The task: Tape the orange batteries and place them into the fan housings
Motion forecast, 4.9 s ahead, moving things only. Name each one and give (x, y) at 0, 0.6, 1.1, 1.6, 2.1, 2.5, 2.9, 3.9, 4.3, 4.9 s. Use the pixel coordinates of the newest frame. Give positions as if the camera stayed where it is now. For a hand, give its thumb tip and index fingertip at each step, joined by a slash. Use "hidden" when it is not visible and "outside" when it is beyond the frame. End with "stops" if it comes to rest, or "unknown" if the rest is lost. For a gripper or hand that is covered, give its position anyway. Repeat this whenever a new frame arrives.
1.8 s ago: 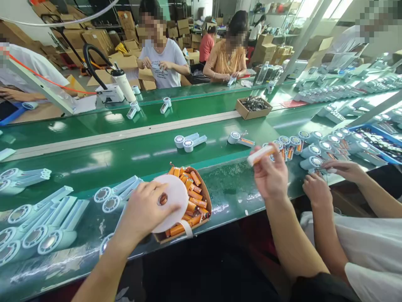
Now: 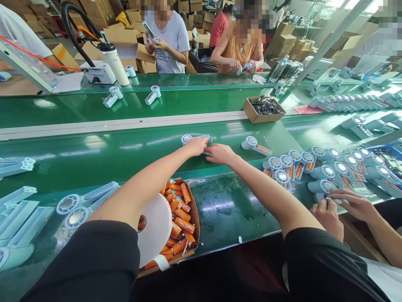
white tape roll: (144, 226) (143, 217) (136, 220) (128, 223) (136, 226) (137, 226) (144, 228) hidden hidden (151, 215)
orange battery: (208, 151) (244, 150) stops
orange battery: hidden hidden (188, 204) (190, 225) (190, 242) (178, 245) (195, 220) (270, 214) (228, 183) (193, 159)
light blue fan housing: (205, 148) (246, 179) stops
light blue fan housing: (194, 139) (194, 139) (194, 139) (194, 139) (194, 139) (194, 139) (194, 139) hidden hidden (184, 162)
left hand: (205, 146)/(207, 146) (137, 260)/(140, 227) unknown
right hand: (206, 158)/(203, 152) (171, 267)/(174, 252) (169, 221)/(176, 213) (188, 222)/(188, 197) (176, 261)/(173, 220) (168, 267)/(164, 224) (187, 224)/(200, 206) (271, 218)/(269, 200) (228, 189)/(228, 168) (190, 164)/(188, 156)

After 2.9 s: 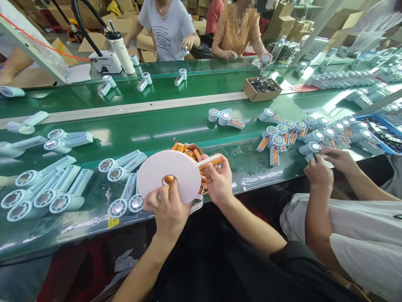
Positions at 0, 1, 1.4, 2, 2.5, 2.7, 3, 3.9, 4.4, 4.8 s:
white tape roll: (169, 179) hidden hidden (172, 173) (172, 173) (172, 173) (171, 171) (73, 186) (146, 183) (152, 177)
orange battery: (210, 162) (267, 161) (233, 140) (201, 132) hidden hidden hidden hidden hidden hidden
light blue fan housing: (219, 114) hidden hidden (193, 130) (195, 131) (199, 125) (208, 117) (233, 114) stops
right hand: (206, 161)/(213, 155) (268, 159)/(266, 154) (234, 140)/(232, 132) (199, 136)/(196, 130) (198, 143)/(198, 139) (203, 136)/(202, 137) (208, 126)/(208, 120) (171, 249)/(187, 248) (186, 158)/(192, 163) (199, 152)/(192, 145)

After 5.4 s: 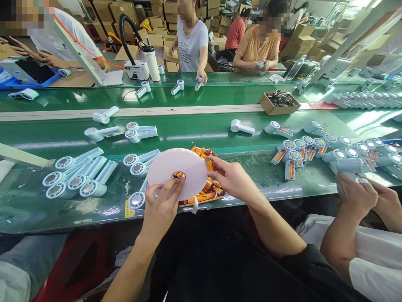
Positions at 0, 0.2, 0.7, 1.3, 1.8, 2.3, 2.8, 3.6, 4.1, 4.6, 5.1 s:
white tape roll: (178, 174) (181, 176) (197, 189) (189, 183) (199, 182) (214, 159) (196, 163) (186, 164) stops
orange battery: (210, 166) (212, 168) (222, 169) (236, 170) (246, 171) (256, 146) (261, 148) (267, 152) (228, 123) (221, 136) (214, 137)
light blue fan housing: (141, 133) (141, 133) (141, 133) (141, 133) (141, 133) (141, 133) (141, 133) (176, 126) (210, 127) stops
left hand: (171, 194)/(182, 178) (174, 196)/(187, 180) (201, 209)/(204, 194) (192, 201)/(197, 188) (206, 205)/(205, 188) (212, 185)/(212, 160) (198, 189)/(199, 167) (169, 138)/(168, 137) (205, 136)/(205, 138) (209, 133)/(211, 134) (212, 131)/(214, 132)
right hand: (209, 174)/(203, 163) (210, 174)/(206, 171) (219, 172)/(215, 167) (234, 179)/(230, 167) (243, 170)/(256, 156) (247, 146)/(263, 141) unknown

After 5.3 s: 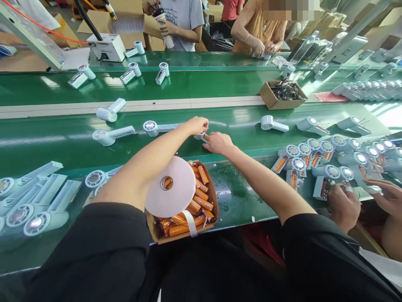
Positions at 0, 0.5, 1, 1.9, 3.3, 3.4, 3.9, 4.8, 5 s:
white tape roll: (168, 185) (168, 184) (117, 189) (158, 201) (183, 191) stops
orange battery: hidden hidden (186, 197) (193, 254) (282, 171) (270, 162) (221, 128) (208, 137) (211, 139)
light blue fan housing: (202, 135) (246, 119) stops
light blue fan housing: (160, 128) (160, 128) (160, 128) (160, 128) (160, 128) (190, 128) (192, 133) (198, 134) (201, 129)
left hand: (205, 131)/(207, 130) (159, 215)/(168, 189) (137, 212)/(119, 191) (147, 221)/(163, 203) (185, 168)/(188, 159) (187, 139)/(188, 135) (193, 138)/(191, 135) (201, 132)/(199, 128) (202, 131)/(200, 127)
right hand: (203, 146)/(204, 141) (200, 182)/(200, 182) (185, 198)/(190, 188) (197, 216)/(194, 200) (262, 159)/(278, 147) (250, 157)/(262, 147) (216, 131)/(221, 125) (204, 139)/(203, 136) (201, 140)/(199, 135)

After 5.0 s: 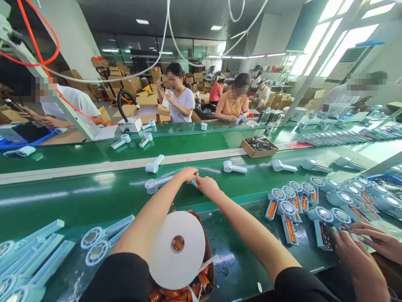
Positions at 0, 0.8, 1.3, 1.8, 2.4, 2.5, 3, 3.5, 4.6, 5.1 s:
white tape roll: (178, 247) (175, 238) (140, 249) (107, 256) (137, 257) (140, 256) (150, 263) (151, 260) (161, 256) (161, 256)
orange battery: (203, 189) (210, 199) stops
orange battery: hidden hidden hidden (170, 263) (189, 244) (189, 250) (182, 274) (186, 270) (247, 212) (215, 189)
light blue fan housing: (195, 180) (205, 194) stops
light blue fan housing: (158, 184) (158, 184) (158, 184) (158, 184) (158, 184) (158, 184) (158, 184) (158, 184) (194, 182) (198, 191)
left hand: (198, 180)/(197, 177) (159, 269)/(180, 241) (153, 277)/(142, 249) (129, 288)/(115, 258) (132, 292)/(141, 260) (135, 291)/(144, 257) (138, 298)/(155, 266) (146, 295)/(159, 265) (193, 186)/(190, 183) (192, 196)/(195, 194)
right hand: (198, 189)/(196, 184) (234, 239)/(226, 252) (197, 284)/(190, 253) (172, 254)/(184, 267) (193, 236)/(189, 221) (193, 245)/(192, 215) (192, 262)/(182, 227) (185, 260)/(185, 223) (246, 219)/(247, 212) (211, 192)/(215, 179)

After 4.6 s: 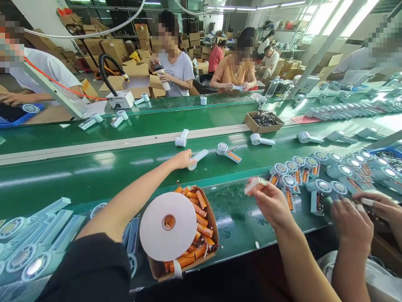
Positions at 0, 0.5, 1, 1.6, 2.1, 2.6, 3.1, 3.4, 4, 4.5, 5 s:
white tape roll: (168, 226) (168, 226) (168, 226) (168, 226) (168, 226) (168, 223) (147, 217) (146, 214) (130, 223) (140, 231) (155, 231)
orange battery: (254, 185) (220, 163) (213, 163) (213, 167) (216, 179) (225, 214) stops
orange battery: hidden hidden hidden hidden hidden hidden hidden hidden (182, 211) (197, 226) (201, 217)
light blue fan housing: (197, 159) (201, 167) (205, 167) (210, 167) (214, 161) (218, 190) stops
left hand: (195, 163)/(191, 161) (194, 173)/(197, 171) (205, 167)/(204, 168) (212, 165)/(209, 165) (213, 163)/(214, 158) (158, 253)/(170, 227) (150, 253)/(149, 221) (151, 245)/(148, 218) (142, 255)/(126, 232) (143, 259)/(141, 245) (143, 262)/(157, 244)
right hand: (251, 191)/(251, 185) (215, 168)/(218, 156) (210, 170)/(207, 163) (215, 171)/(209, 168) (214, 168)/(211, 167) (198, 221)/(195, 220) (177, 249)/(178, 239) (170, 249)/(172, 248) (173, 214)/(182, 215) (200, 228)/(197, 206) (197, 229)/(191, 202)

